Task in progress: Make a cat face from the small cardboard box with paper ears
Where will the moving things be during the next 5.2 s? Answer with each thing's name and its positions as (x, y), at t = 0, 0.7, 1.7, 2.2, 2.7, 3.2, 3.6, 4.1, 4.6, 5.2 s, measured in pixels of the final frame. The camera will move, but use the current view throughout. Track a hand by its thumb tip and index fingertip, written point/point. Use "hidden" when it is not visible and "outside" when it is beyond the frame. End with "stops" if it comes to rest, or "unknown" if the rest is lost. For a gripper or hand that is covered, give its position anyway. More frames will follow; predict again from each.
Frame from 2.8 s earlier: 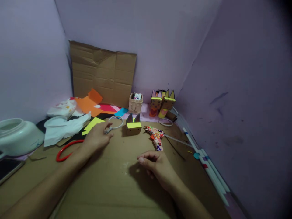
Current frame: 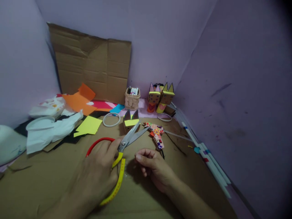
scissors with red and yellow handles: (120, 150) (88, 122) (88, 118) (96, 131) (105, 137) (107, 142) (108, 142) (108, 142) (111, 143) (106, 147)
tiny white paper piece: (136, 155) hidden (131, 160) (131, 160) (131, 160) (131, 160) (131, 160) (131, 160) (133, 157) (136, 153)
left hand: (114, 159)/(124, 142) (89, 128)/(90, 119) (90, 127)/(92, 116) (98, 141)/(99, 129) (107, 145)/(107, 134) (108, 149)/(109, 136) (110, 150)/(111, 137) (110, 150)/(111, 138) (110, 153)/(112, 140) (112, 152)/(113, 141)
right hand: (134, 156)/(137, 158) (128, 150)/(126, 147) unknown

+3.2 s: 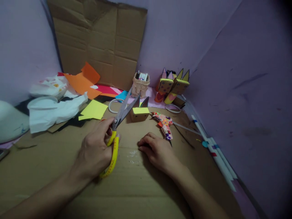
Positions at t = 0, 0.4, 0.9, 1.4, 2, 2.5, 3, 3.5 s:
scissors with red and yellow handles: (114, 128) (116, 128) (115, 128) (119, 129) (115, 133) (118, 133) (120, 133) (119, 138)
tiny white paper piece: (139, 148) (139, 148) (139, 148) (142, 145) (146, 141) (142, 146) (142, 145) (143, 144)
left hand: (116, 135)/(117, 122) (118, 136)/(119, 123) (118, 137)/(119, 124) (118, 139)/(120, 126) (120, 139)/(122, 128) (122, 140)/(125, 130) (122, 139)/(126, 131) (122, 142)/(125, 134)
right hand: (142, 147)/(139, 147) (142, 147)/(139, 148) (150, 138)/(149, 141) (141, 147)/(139, 149) (143, 139)/(148, 145) (140, 144)/(145, 148) stops

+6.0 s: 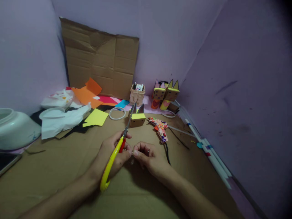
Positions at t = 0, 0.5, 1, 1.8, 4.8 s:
scissors with red and yellow handles: (123, 136) (121, 135) (123, 135) (128, 150) (128, 149)
left hand: (133, 151)/(131, 139) (131, 148)/(129, 137) (131, 148)/(130, 137) (120, 157)/(133, 146) (120, 158)/(132, 147)
right hand: (129, 151)/(135, 156) (128, 154)/(132, 154) (128, 154)/(134, 156) (150, 148)/(148, 146) (145, 143)/(144, 146)

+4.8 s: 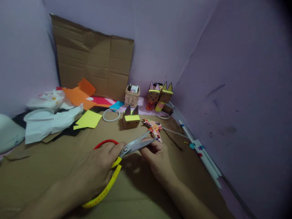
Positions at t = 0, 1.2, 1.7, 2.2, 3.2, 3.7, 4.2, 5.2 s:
scissors with red and yellow handles: (121, 153) (120, 150) (116, 147) (115, 142) (115, 142) (119, 148) (119, 147) (124, 154)
tiny white paper piece: hidden (136, 147) (136, 146) (124, 161) (126, 159) (125, 164) (125, 162) hidden
left hand: (112, 162)/(126, 150) (110, 160)/(124, 145) (116, 155)/(123, 146) (123, 160)/(123, 148) (124, 157)/(124, 145) (123, 162)/(128, 151) (123, 161)/(127, 150) (113, 165)/(130, 149)
right hand: (139, 146)/(137, 149) (136, 147)/(136, 149) (134, 148)/(137, 150) (121, 164)/(126, 165) (123, 164)/(127, 163) (123, 169)/(127, 170) (126, 164)/(128, 164) (143, 148)/(142, 148)

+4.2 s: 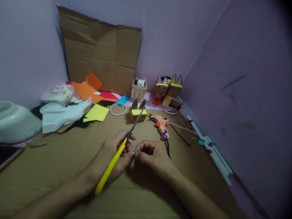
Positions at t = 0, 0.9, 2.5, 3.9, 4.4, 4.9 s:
scissors with red and yellow handles: (126, 139) (131, 146) (130, 148) (127, 145) stops
tiny white paper piece: (133, 153) hidden (151, 143) hidden (145, 138) hidden
left hand: (131, 152)/(135, 142) (121, 156)/(137, 141) (122, 157)/(137, 147) (120, 152)/(131, 146) (115, 147)/(126, 138) (116, 147)/(128, 139)
right hand: (134, 155)/(136, 156) (151, 141)/(150, 141) (150, 142)/(150, 142) (140, 159)/(144, 160) (153, 144)/(154, 146) (147, 140)/(143, 139)

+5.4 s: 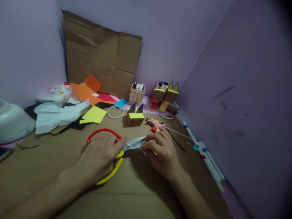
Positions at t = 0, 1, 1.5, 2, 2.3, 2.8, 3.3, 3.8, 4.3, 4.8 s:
left hand: (112, 150)/(124, 141) (113, 142)/(124, 132) (114, 143)/(125, 133) (114, 148)/(125, 135) (113, 148)/(126, 136) (114, 145)/(124, 133) (112, 145)/(124, 133) (113, 145)/(124, 133) stops
right hand: (145, 144)/(142, 148) (154, 138)/(154, 138) (146, 144)/(142, 143) (150, 143)/(142, 146) (149, 143)/(143, 149) (147, 143)/(141, 143) (146, 143)/(144, 146) (154, 138)/(154, 141) (147, 142)/(146, 146) (148, 143)/(146, 147)

